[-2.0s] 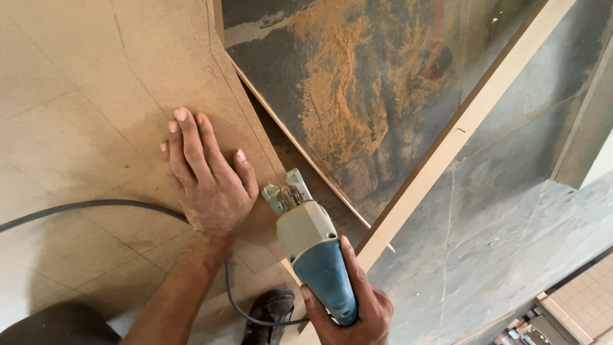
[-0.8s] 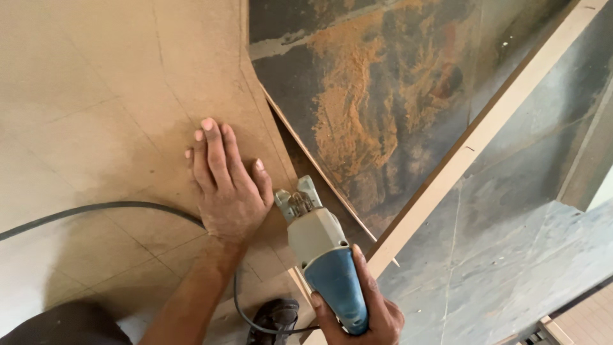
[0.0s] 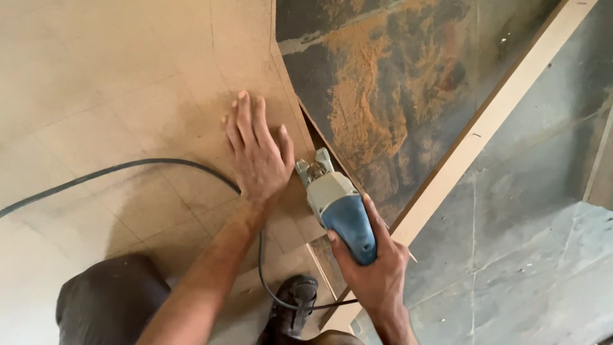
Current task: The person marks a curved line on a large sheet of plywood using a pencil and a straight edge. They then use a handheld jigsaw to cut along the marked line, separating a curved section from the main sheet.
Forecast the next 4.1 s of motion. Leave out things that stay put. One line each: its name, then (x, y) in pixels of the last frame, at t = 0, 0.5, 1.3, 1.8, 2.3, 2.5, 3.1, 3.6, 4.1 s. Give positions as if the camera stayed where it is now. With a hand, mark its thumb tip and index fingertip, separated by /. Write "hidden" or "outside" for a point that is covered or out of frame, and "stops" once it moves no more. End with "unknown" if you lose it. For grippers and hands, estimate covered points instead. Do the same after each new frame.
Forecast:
blue and grey jigsaw: (338, 206) (339, 205) (336, 196) (337, 193) (335, 190) (336, 189) (335, 189) (335, 187) (333, 184)
left hand: (280, 122)/(255, 92) (261, 50)/(255, 37) (251, 56)/(236, 25) (255, 53)/(238, 26) (255, 52)/(237, 23) (255, 53)/(237, 25) (251, 54)/(237, 20) stops
right hand: (333, 234)/(367, 193) (333, 235)/(367, 193) (330, 229)/(365, 185) (331, 226)/(365, 184) (330, 224)/(365, 182) (330, 222)/(365, 179) (329, 222)/(364, 178) (329, 221)/(363, 175) (328, 218)/(362, 172)

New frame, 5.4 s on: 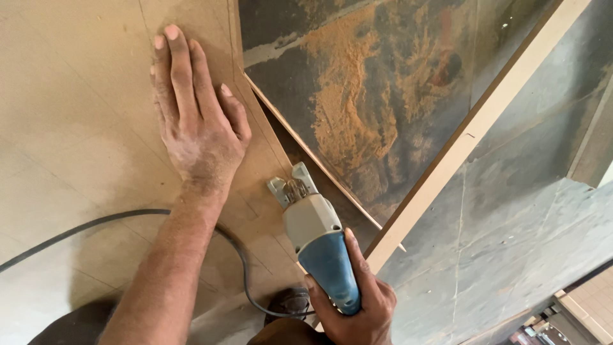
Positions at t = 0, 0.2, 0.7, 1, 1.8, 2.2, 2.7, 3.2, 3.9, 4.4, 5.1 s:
blue and grey jigsaw: (318, 240) (318, 239) (316, 237) (316, 236) (314, 234) (313, 232) (312, 231) (311, 229) (309, 225) stops
right hand: (313, 278)/(351, 228) (313, 279)/(350, 229) (311, 276)/(348, 226) (311, 277)/(347, 225) (310, 275)/(346, 221) (311, 275)/(346, 220) (308, 273)/(344, 218) (308, 271)/(344, 217) (307, 270)/(343, 214) (306, 269)/(344, 213) (302, 266)/(342, 211)

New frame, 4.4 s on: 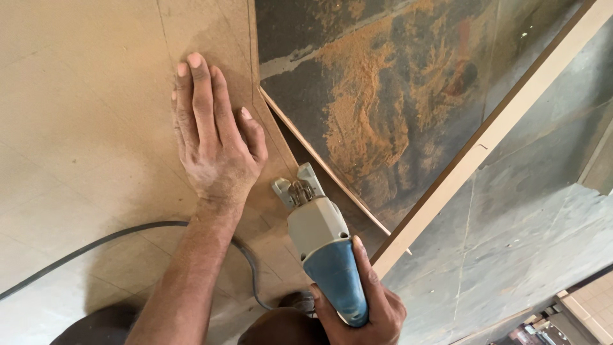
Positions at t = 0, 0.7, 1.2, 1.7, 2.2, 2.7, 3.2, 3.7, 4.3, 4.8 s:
blue and grey jigsaw: (324, 246) (323, 244) (322, 242) (321, 240) (320, 236) (319, 234) (317, 232) (317, 231) (315, 263) (304, 318)
black power cord: (168, 223) (168, 223) (168, 223) (168, 223) (168, 223) (168, 223) (168, 223) (168, 223) (168, 223) (64, 227)
right hand: (321, 290)/(359, 237) (317, 287)/(357, 235) (316, 285)/(358, 232) (317, 283)/(357, 229) (316, 281)/(356, 225) (313, 277)/(356, 223) (311, 275)/(355, 222) (311, 272)/(355, 219) (308, 283)/(355, 234) (295, 316)/(342, 264)

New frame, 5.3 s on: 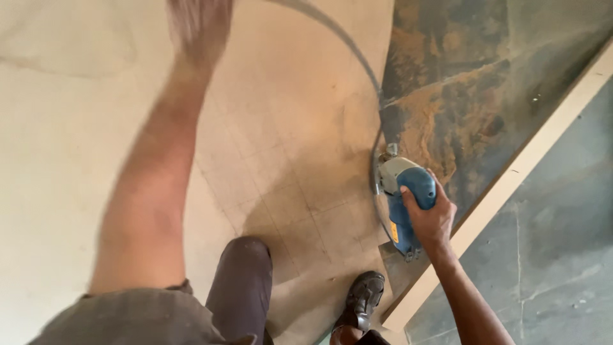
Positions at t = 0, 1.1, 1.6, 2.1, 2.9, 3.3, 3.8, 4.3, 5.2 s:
blue and grey jigsaw: (404, 195) (415, 163) (411, 181) (410, 171) (420, 160) (419, 158) (418, 166) (416, 162) (420, 159)
black power cord: (330, 24) (385, 68) stops
left hand: outside (257, 52)/(249, 24) (305, 24)/outside unknown
right hand: (405, 189)/(427, 168) (410, 185)/(438, 157) (404, 189)/(433, 163) (404, 193)/(432, 165) (410, 184)/(439, 155) (411, 183)/(440, 154) (410, 187)/(439, 161) (410, 184)/(439, 156) (410, 183)/(440, 153)

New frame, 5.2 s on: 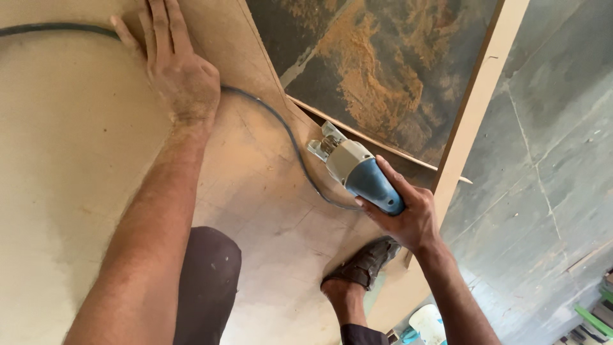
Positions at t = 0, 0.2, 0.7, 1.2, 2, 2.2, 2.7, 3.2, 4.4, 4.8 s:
blue and grey jigsaw: (358, 171) (360, 168) (361, 166) (360, 166) (361, 161) (360, 162) (360, 161) (358, 162) stops
left hand: (174, 49)/outside (173, 52)/outside (173, 49)/outside (175, 60)/outside (175, 61)/outside (174, 62)/(167, 0) (185, 56)/outside (191, 51)/outside (188, 56)/outside (197, 46)/outside
right hand: (360, 205)/(379, 155) (361, 202)/(379, 153) (363, 201)/(382, 149) (362, 203)/(380, 150) (362, 201)/(381, 149) (361, 200)/(381, 150) (359, 200)/(379, 148) (358, 198)/(377, 146) (356, 196)/(373, 144) (356, 196)/(373, 143)

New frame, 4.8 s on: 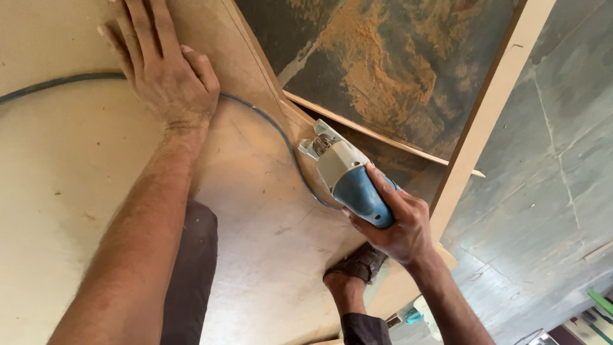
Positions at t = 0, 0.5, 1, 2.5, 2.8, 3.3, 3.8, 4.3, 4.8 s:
blue and grey jigsaw: (350, 175) (347, 173) (346, 172) (341, 168) (339, 167) (339, 165) (339, 172) (336, 167) (335, 163)
black power cord: (233, 98) (233, 98) (233, 98) (233, 98) (233, 98) (233, 98) (216, 149) (204, 139) (204, 139)
left hand: (183, 54)/outside (184, 47)/outside (185, 47)/outside (181, 54)/outside (182, 58)/outside (176, 69)/outside (186, 89)/(164, 32) (168, 31)/outside (141, 26)/outside
right hand: (350, 213)/(368, 162) (351, 214)/(367, 160) (348, 212)/(364, 159) (343, 208)/(360, 154) (342, 208)/(360, 153) (341, 205)/(359, 151) (341, 208)/(361, 155) (339, 205)/(358, 153) (339, 203)/(356, 149)

